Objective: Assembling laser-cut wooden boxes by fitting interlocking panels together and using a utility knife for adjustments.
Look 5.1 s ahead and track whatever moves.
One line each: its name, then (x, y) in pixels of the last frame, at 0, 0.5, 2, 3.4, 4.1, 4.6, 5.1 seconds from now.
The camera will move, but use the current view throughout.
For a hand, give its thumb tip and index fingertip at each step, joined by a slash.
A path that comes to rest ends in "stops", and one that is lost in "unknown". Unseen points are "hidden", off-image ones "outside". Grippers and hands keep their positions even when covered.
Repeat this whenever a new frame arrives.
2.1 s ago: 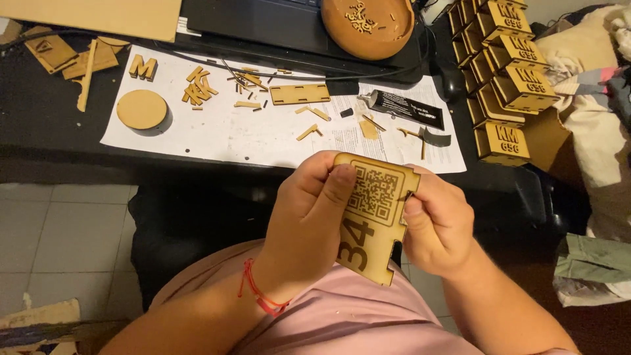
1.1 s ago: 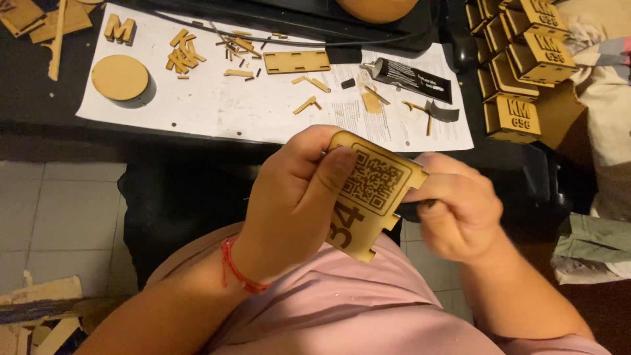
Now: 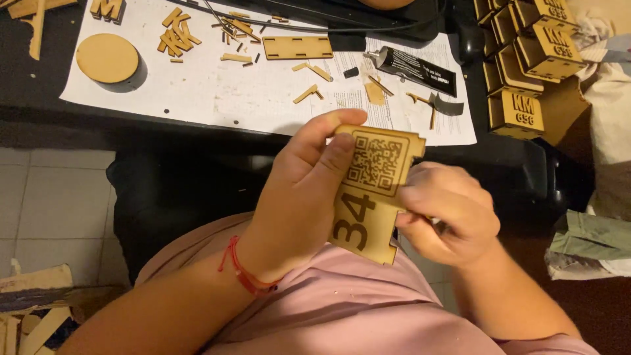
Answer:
wooden panel engraved with 34 and QR code: (367, 192) (356, 185) (360, 213) (362, 219) (361, 219) stops
left hand: (348, 136)/(367, 123) (338, 166)/(346, 162) (361, 167)/(365, 184) (364, 177)/(362, 191) (364, 180)/(362, 191) (363, 185)/(358, 197) (361, 179)/(356, 197)
right hand: (401, 215)/(405, 194) (385, 191)/(389, 191) (412, 214)/(388, 215) (433, 170)/(409, 163) (413, 198)/(402, 189) (420, 192)/(410, 191) (428, 203)/(412, 198)

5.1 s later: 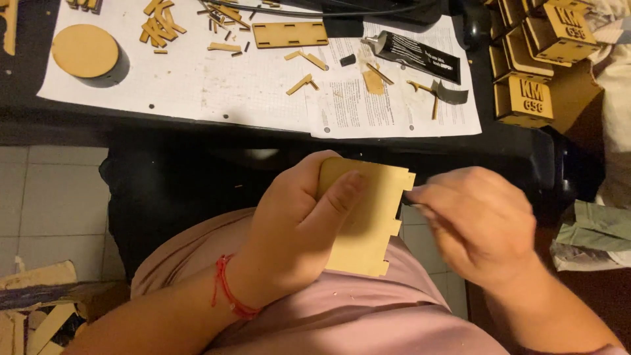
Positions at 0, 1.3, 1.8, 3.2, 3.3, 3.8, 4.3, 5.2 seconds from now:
wooden panel engraved with 34 and QR code: (355, 215) (351, 215) (347, 218) (363, 228) (365, 181) (369, 172) (381, 185) (377, 184)
yellow utility knife: (414, 204) (404, 199) hidden hidden (464, 196) (405, 213) (402, 240) (410, 238)
left hand: (358, 176)/(353, 194) (347, 172)/(345, 193) (349, 179)/(343, 200) (350, 201)/(389, 166) (297, 156)/(367, 141) (357, 175)/(362, 179) (359, 194)/(371, 190) (361, 190)/(374, 191)
right hand: (431, 201)/(413, 196) (407, 193)/(398, 187) (439, 183)/(423, 185) (424, 196)/(420, 181) (430, 187)/(425, 178) (381, 269)/(370, 220) (394, 290)/(360, 239) (404, 286)/(365, 240)

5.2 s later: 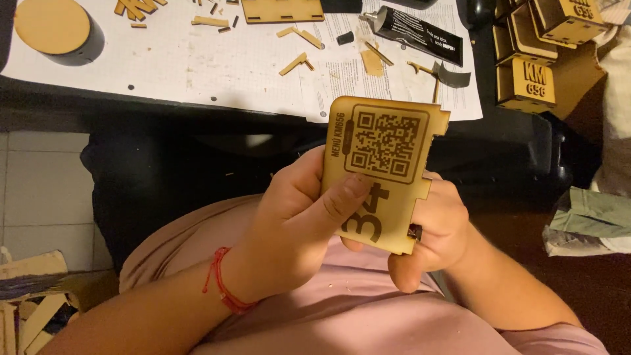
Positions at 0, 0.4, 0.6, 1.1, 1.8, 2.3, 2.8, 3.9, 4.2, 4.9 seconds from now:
wooden panel engraved with 34 and QR code: (381, 175) (380, 174) (378, 172) (378, 176) (376, 180) (378, 195) (393, 212) (392, 215) (389, 212) (389, 210)
yellow utility knife: (415, 232) (413, 230) (413, 233) (415, 232) (437, 210) (455, 192) (443, 225) (447, 214) (444, 214) (443, 223)
left hand: (364, 181)/(376, 181) (361, 186)/(373, 183) (360, 186)/(374, 177) (355, 191)/(377, 177) (359, 199)/(381, 174) (367, 213)/(382, 184) (376, 227)/(383, 219) (376, 226)/(384, 211) (373, 224)/(381, 210) (372, 225)/(378, 212)
right hand: (409, 284)/(366, 234) (408, 281)/(371, 230) (407, 274)/(366, 234) (412, 281)/(378, 230) (408, 279)/(364, 237) (449, 264)/(414, 179) (448, 283)/(408, 226) (451, 298)/(426, 209) (449, 292)/(427, 208) (438, 286)/(421, 216)

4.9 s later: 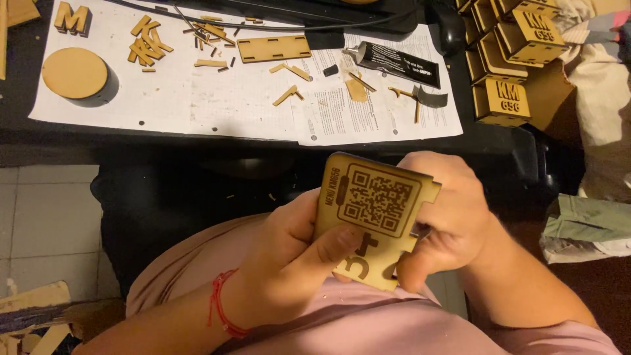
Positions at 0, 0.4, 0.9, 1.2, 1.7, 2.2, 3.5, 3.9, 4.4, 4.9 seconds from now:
wooden panel engraved with 34 and QR code: (371, 221) (369, 220) (364, 218) (367, 221) (379, 238) (376, 238) (361, 197) (341, 181) (353, 191) (344, 179)
yellow utility knife: (420, 231) (413, 229) (428, 150) (440, 198) (457, 197) (447, 200) hidden hidden hidden (405, 229)
left hand: (355, 234)/(363, 224) (355, 235)/(362, 221) (355, 228)/(367, 215) (356, 230)/(367, 220) (368, 241)/(381, 228) (368, 246)/(377, 230) (349, 203)/(362, 202) (327, 191)/(336, 177) (338, 202)/(348, 185) (336, 191)/(338, 178)
right hand: (416, 286)/(403, 226) (415, 283)/(387, 230) (467, 270)/(418, 160) (437, 202)/(409, 168) (448, 234)/(411, 186) (447, 234)/(399, 183) (409, 234)/(378, 200) (427, 256)/(368, 210) (385, 275)/(351, 244) (374, 225)/(390, 236)

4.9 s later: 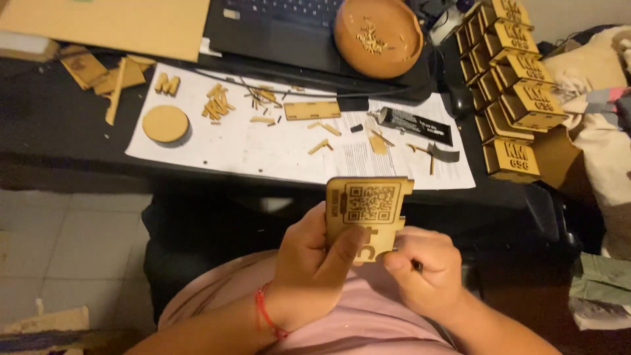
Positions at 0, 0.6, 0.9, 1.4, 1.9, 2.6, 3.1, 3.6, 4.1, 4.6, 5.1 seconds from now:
wooden panel engraved with 34 and QR code: (365, 219) (388, 275) (404, 286) (402, 290) (402, 285) (402, 289) (399, 276) (403, 252) (413, 239) (398, 233) (396, 248)
yellow utility knife: (416, 265) (453, 243) (453, 259) (453, 271) (462, 282) (459, 280) (468, 295) (496, 252) (484, 242) stops
left hand: (358, 228)/(359, 218) (378, 273)/(378, 276) (393, 288)/(389, 290) (388, 293)/(386, 296) (385, 288)/(388, 289) (384, 293)/(378, 294) (380, 280)/(378, 282) (387, 262)/(351, 270) (408, 259)/(393, 241) (381, 187)/(366, 217) (386, 202)/(373, 223)
right hand: (389, 258)/(403, 272) (448, 325)/(440, 256) (492, 354)/(429, 266) (474, 346)/(407, 294) (464, 334)/(424, 303) (470, 346)/(425, 303) (448, 317)/(448, 270) (435, 259)/(457, 226) (462, 235)/(449, 231) (511, 262)/(450, 232) (479, 200)/(438, 210)

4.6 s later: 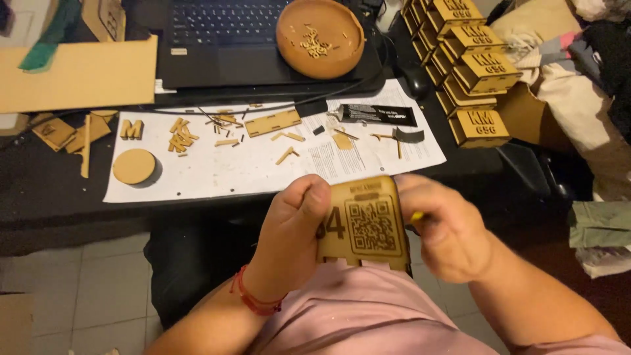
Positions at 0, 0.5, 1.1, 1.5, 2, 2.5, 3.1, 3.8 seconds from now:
wooden panel engraved with 34 and QR code: (353, 223) (353, 238) (358, 242) (357, 239) (357, 239) (355, 213) (379, 176) (315, 203)
yellow utility knife: (418, 216) (415, 214) (411, 213) (414, 211) (414, 218) (406, 223) (399, 227) (351, 250)
left hand: (327, 184)/(323, 215) (332, 198)/(332, 218) (335, 201)/(333, 224) (332, 202)/(331, 222) (334, 202)/(334, 221) (359, 228)/(333, 209) (334, 218)/(307, 219) (334, 238)/(317, 165)
right hand: (438, 231)/(395, 213) (400, 180)/(378, 195) (436, 328)/(381, 197) (431, 321)/(391, 197) (429, 322)/(390, 204) (392, 230)/(386, 221) (411, 197)/(415, 218) (344, 217)/(331, 233)

